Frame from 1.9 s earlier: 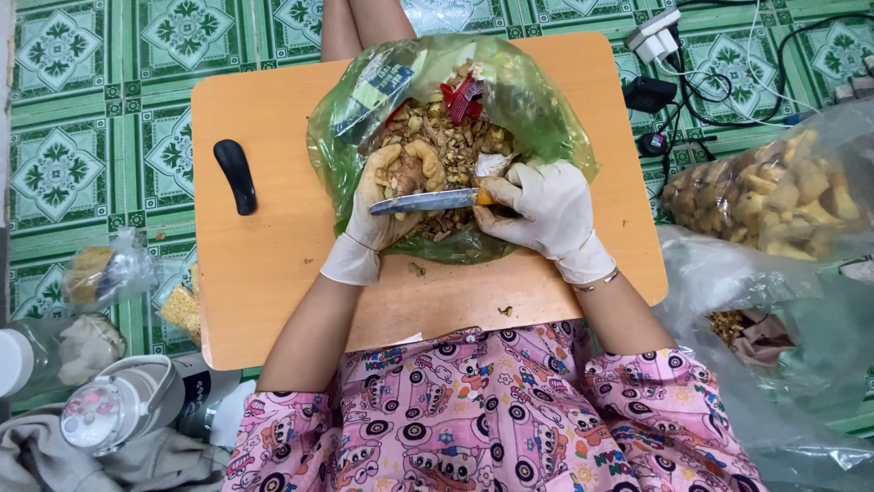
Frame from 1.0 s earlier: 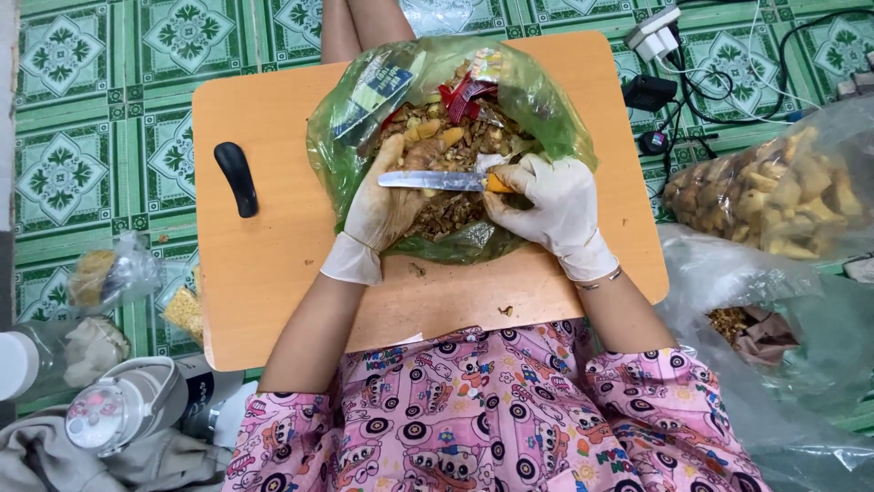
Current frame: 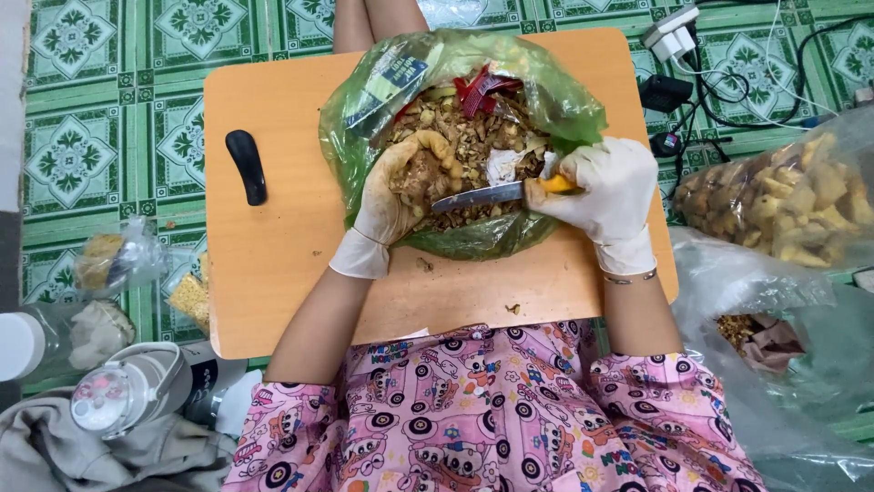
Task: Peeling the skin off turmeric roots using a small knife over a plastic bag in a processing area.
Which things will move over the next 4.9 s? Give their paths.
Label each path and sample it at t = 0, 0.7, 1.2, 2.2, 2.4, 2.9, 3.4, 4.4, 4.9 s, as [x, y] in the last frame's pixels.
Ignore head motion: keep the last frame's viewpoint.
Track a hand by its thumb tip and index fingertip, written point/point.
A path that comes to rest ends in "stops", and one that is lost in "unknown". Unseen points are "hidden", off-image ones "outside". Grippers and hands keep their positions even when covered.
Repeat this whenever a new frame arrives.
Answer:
small knife with orange handle: [505, 193] [503, 190] [511, 177] [526, 150] [531, 167] [474, 159] [462, 167] [469, 150] [481, 108]
knobby turmeric root: [419, 175] [422, 176] [419, 171] [435, 172] [440, 172] [444, 164] [440, 175] [441, 169] [440, 160]
left hand: [423, 143]/[453, 157] [414, 141]/[436, 154] [409, 139]/[439, 144] [399, 141]/[440, 128] [414, 131]/[458, 126] [430, 139]/[436, 125] [429, 151]/[435, 156] [420, 146]/[434, 151] [418, 140]/[437, 139]
right hand: [527, 172]/[574, 187] [521, 169]/[571, 190] [530, 162]/[576, 184] [542, 157]/[574, 182] [494, 187]/[522, 191] [466, 178]/[479, 199] [473, 192]/[462, 182] [473, 183]/[454, 174] [463, 171]/[467, 152]

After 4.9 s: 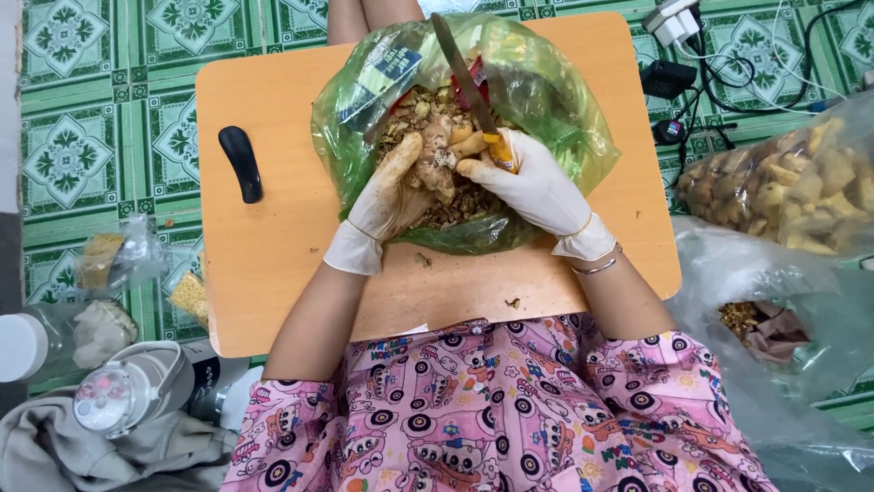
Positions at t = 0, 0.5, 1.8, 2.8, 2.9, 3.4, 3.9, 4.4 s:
small knife with orange handle: [477, 104] [471, 105] [504, 86] [459, 144] [444, 147] [465, 109] [443, 136] [460, 121]
knobby turmeric root: [437, 157] [438, 156] [429, 154] [422, 158] [424, 160] [422, 146] [427, 162] [423, 153]
left hand: [415, 138]/[433, 137] [417, 132]/[444, 127] [399, 133]/[441, 141] [392, 127]/[435, 138] [397, 130]/[436, 124] [391, 124]/[438, 105] [401, 131]/[435, 120] [392, 126]/[422, 109]
right hand: [460, 169]/[464, 149] [463, 168]/[461, 150] [488, 133]/[471, 132] [478, 159]/[482, 146] [469, 167]/[475, 154] [484, 147]/[484, 115] [477, 158]/[473, 143] [494, 153]/[494, 148]

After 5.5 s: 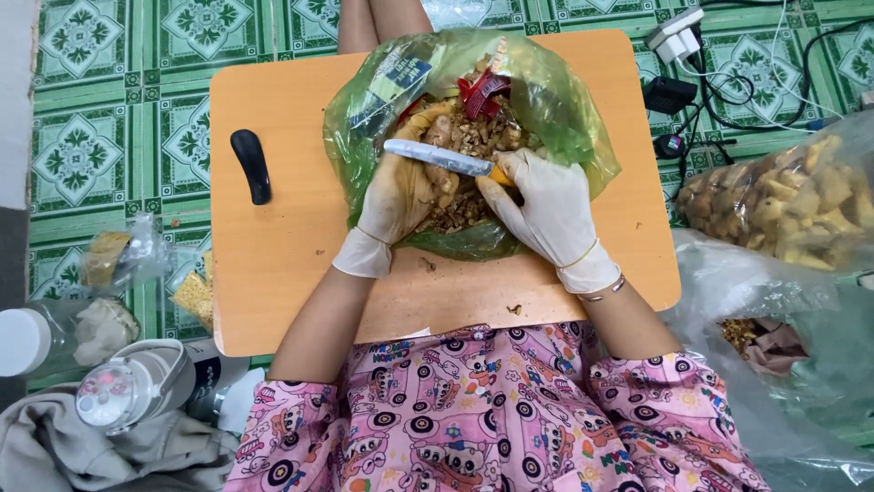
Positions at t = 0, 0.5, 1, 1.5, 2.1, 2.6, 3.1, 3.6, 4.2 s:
left hand: [404, 127]/[437, 105] [439, 163]/[436, 115] [436, 146]/[431, 107] [435, 146]/[440, 115] [418, 147]/[431, 121] [414, 141]/[427, 107] [421, 139]/[432, 112] [432, 152]/[439, 116] [407, 146]/[418, 124]

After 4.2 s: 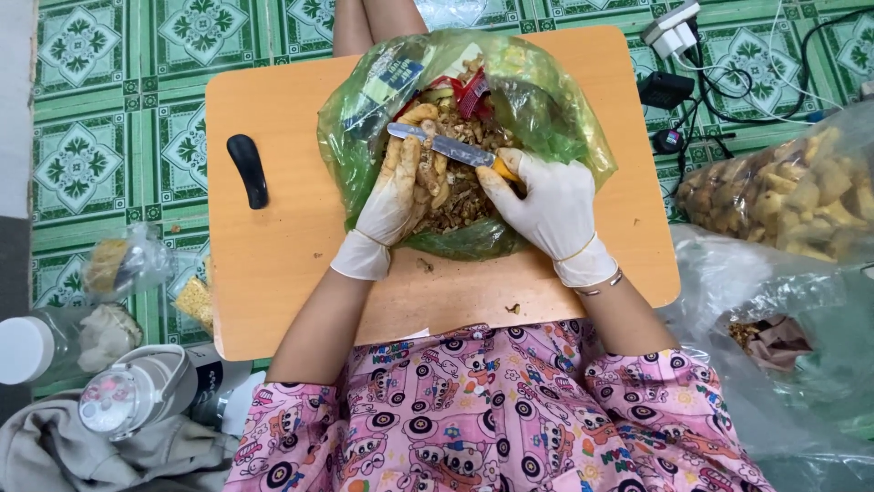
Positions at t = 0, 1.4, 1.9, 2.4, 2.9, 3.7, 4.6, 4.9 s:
small knife with orange handle: [460, 150] [458, 146] [461, 147] [463, 148] [503, 141] [478, 129] [488, 125] [488, 124]
knobby turmeric root: [429, 154] [426, 156] [430, 157] [429, 159] [429, 156] [406, 156] [428, 142] [429, 148]
left hand: [403, 146]/[413, 124] [405, 140]/[429, 131] [409, 142]/[425, 130] [410, 144]/[423, 143] [396, 136]/[434, 118] [392, 133]/[434, 129] [431, 172]/[431, 112] [408, 145]/[430, 122]
right hand: [481, 174]/[503, 179] [481, 169]/[503, 172] [483, 167]/[503, 167] [487, 170]/[510, 181] [501, 158]/[511, 180] [506, 140]/[519, 184] [514, 138]/[521, 188] [516, 142]/[523, 192]

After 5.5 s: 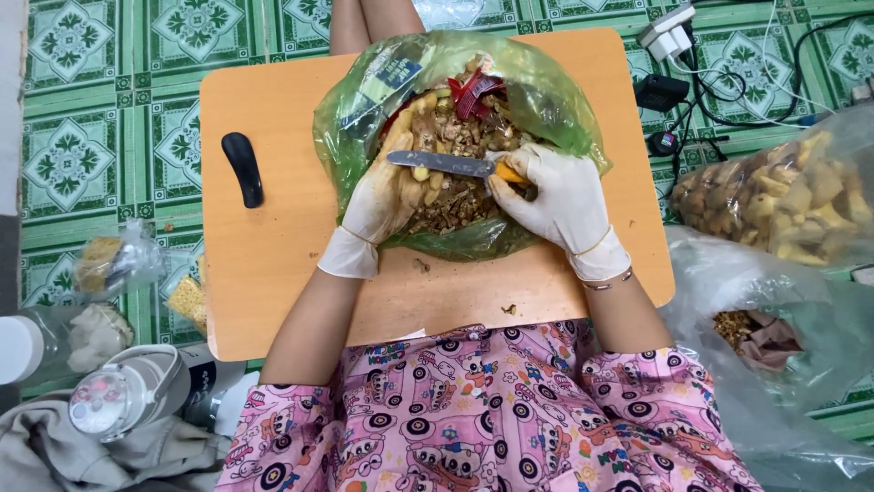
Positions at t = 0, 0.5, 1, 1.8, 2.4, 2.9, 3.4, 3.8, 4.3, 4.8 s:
knobby turmeric root: [425, 144] [416, 147] [413, 147] [410, 148] [412, 148] [408, 154] stops
left hand: [398, 131]/[419, 98] [452, 185]/[415, 102] [450, 176]/[415, 98] [454, 179]/[419, 109] [453, 171]/[424, 113] [449, 175]/[417, 115] [448, 168]/[423, 121] [443, 168]/[420, 118] [450, 175]/[418, 117] [448, 167]/[428, 127]
right hand: [490, 179]/[511, 176] [487, 184]/[507, 183] [481, 182]/[506, 189] [484, 183]/[504, 186] [478, 178]/[508, 188] [479, 169]/[507, 177] [483, 165]/[497, 162] [483, 167]/[495, 156] [486, 166]/[504, 170] [486, 165]/[500, 161]

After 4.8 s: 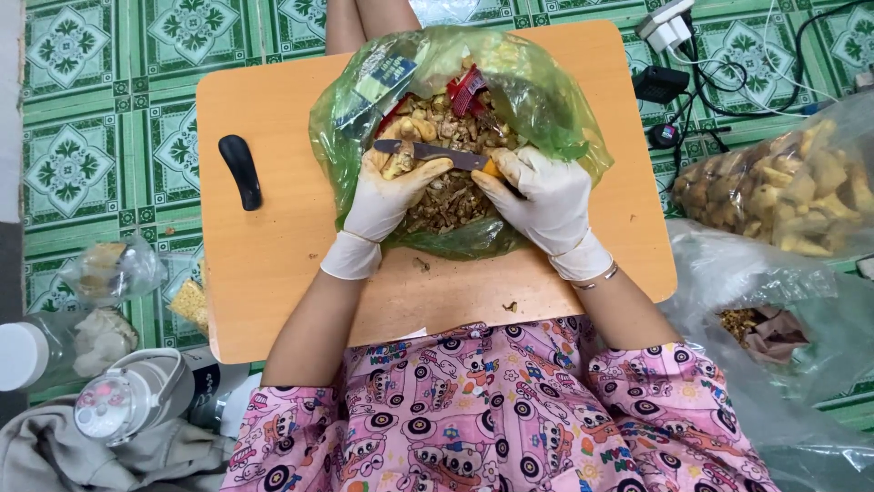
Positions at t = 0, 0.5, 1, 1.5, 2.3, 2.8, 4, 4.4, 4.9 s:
small knife with orange handle: [452, 157] [457, 156] [455, 156] [454, 154] [455, 159] [479, 132] [480, 136] [475, 140] [480, 135]
knobby turmeric root: [400, 159] [401, 160] [401, 158] [402, 156] [402, 161] [412, 154] [424, 159] [419, 152] [421, 150]
left hand: [443, 168]/[423, 129] [419, 169]/[407, 130] [433, 179]/[426, 157] [429, 172]/[420, 156] [443, 175]/[412, 126] [446, 179]/[407, 108] [455, 176]/[437, 124] [441, 158]/[422, 110] [448, 186]/[397, 93]
right hand: [481, 167]/[494, 162] [483, 167]/[501, 172] [485, 167]/[494, 159] [484, 167]/[495, 150] [481, 170]/[491, 164] [493, 160]/[508, 159] [501, 161]/[514, 161] [495, 163]/[510, 165] [499, 162]/[514, 158]

